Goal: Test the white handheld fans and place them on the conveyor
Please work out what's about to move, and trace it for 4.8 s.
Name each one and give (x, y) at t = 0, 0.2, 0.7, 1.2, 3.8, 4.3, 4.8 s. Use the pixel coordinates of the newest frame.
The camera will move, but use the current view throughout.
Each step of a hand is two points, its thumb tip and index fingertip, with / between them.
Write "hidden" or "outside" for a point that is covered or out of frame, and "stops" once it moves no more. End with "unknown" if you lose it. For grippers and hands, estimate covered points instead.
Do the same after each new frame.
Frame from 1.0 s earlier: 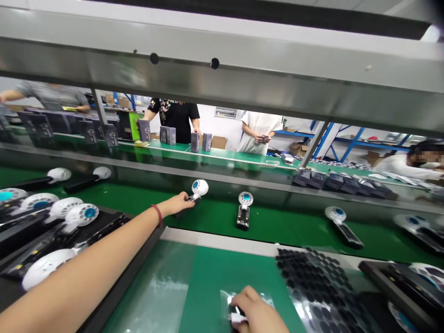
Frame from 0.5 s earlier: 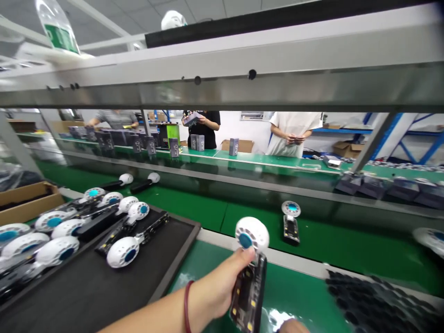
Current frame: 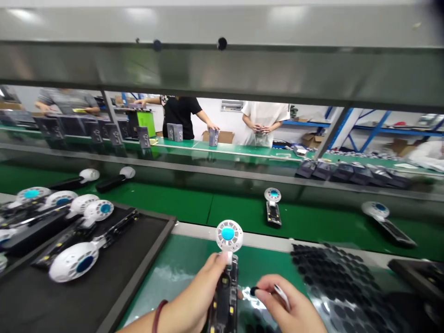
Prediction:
white handheld fan: (226, 273) (245, 279) (249, 280) (248, 279) (283, 207) stops
soccer-pattern handheld fan: hidden hidden hidden hidden outside outside (268, 289)
white USB plug: (281, 295) (277, 291) (261, 305) (257, 311) hidden hidden outside
left hand: (225, 251)/(233, 265) (241, 269)/(244, 261) (242, 273)/(241, 263) (240, 274)/(240, 263) unknown
right hand: (256, 288)/(256, 293) (260, 286)/(259, 292) (259, 302)/(247, 300) (262, 314)/(246, 305) unknown

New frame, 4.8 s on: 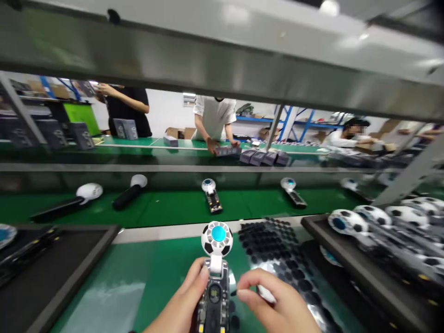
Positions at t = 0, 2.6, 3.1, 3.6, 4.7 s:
soccer-pattern handheld fan: (216, 273) (278, 190) stops
white handheld fan: (130, 191) (177, 188) (192, 220) (199, 258) (204, 270)
white USB plug: (266, 294) hidden hidden (236, 277) (213, 294)
left hand: (209, 264)/(214, 260) (188, 186)/(185, 183) (186, 216)/(196, 222) (207, 290)/(203, 257) (211, 293)/(203, 254)

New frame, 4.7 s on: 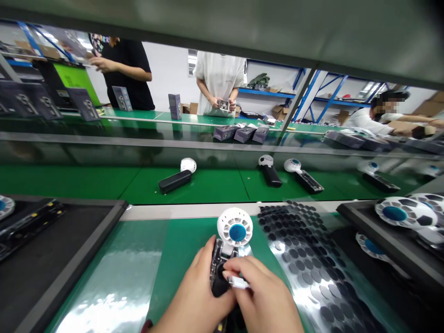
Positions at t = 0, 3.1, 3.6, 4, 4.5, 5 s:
white handheld fan: (229, 259) (203, 165) stops
white handheld fan: (178, 176) (243, 176) (218, 265) (189, 279) (216, 280) (217, 282)
white USB plug: (238, 282) hidden (266, 289) (260, 296) (252, 304) (237, 317)
left hand: (234, 280)/(221, 236) (240, 196)/(234, 189) (208, 288)/(204, 257) (188, 259)/(197, 262) outside/(211, 269) outside/(212, 273)

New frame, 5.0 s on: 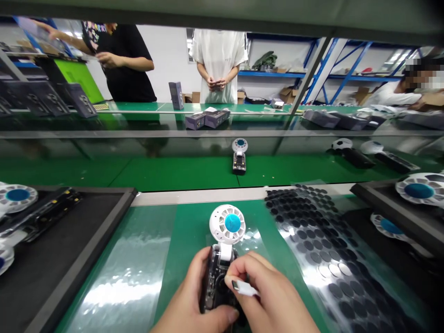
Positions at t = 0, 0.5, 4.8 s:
white handheld fan: (223, 257) (222, 257) (247, 150)
left hand: (233, 308)/(219, 251) (233, 302)/(218, 250) (326, 153)/(321, 148)

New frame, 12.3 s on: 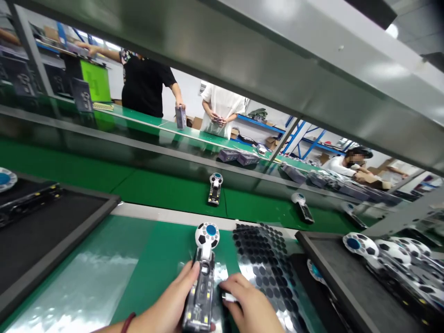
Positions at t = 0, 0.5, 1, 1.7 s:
white USB plug: (230, 297) (245, 281) (221, 283) (215, 284)
left hand: (205, 260)/(210, 264) (202, 267)/(202, 258) (199, 274)/(207, 263) (201, 271)/(208, 258)
right hand: (236, 306)/(218, 295) (229, 286)/(228, 289) (218, 282)/(209, 283) (218, 284)/(205, 284)

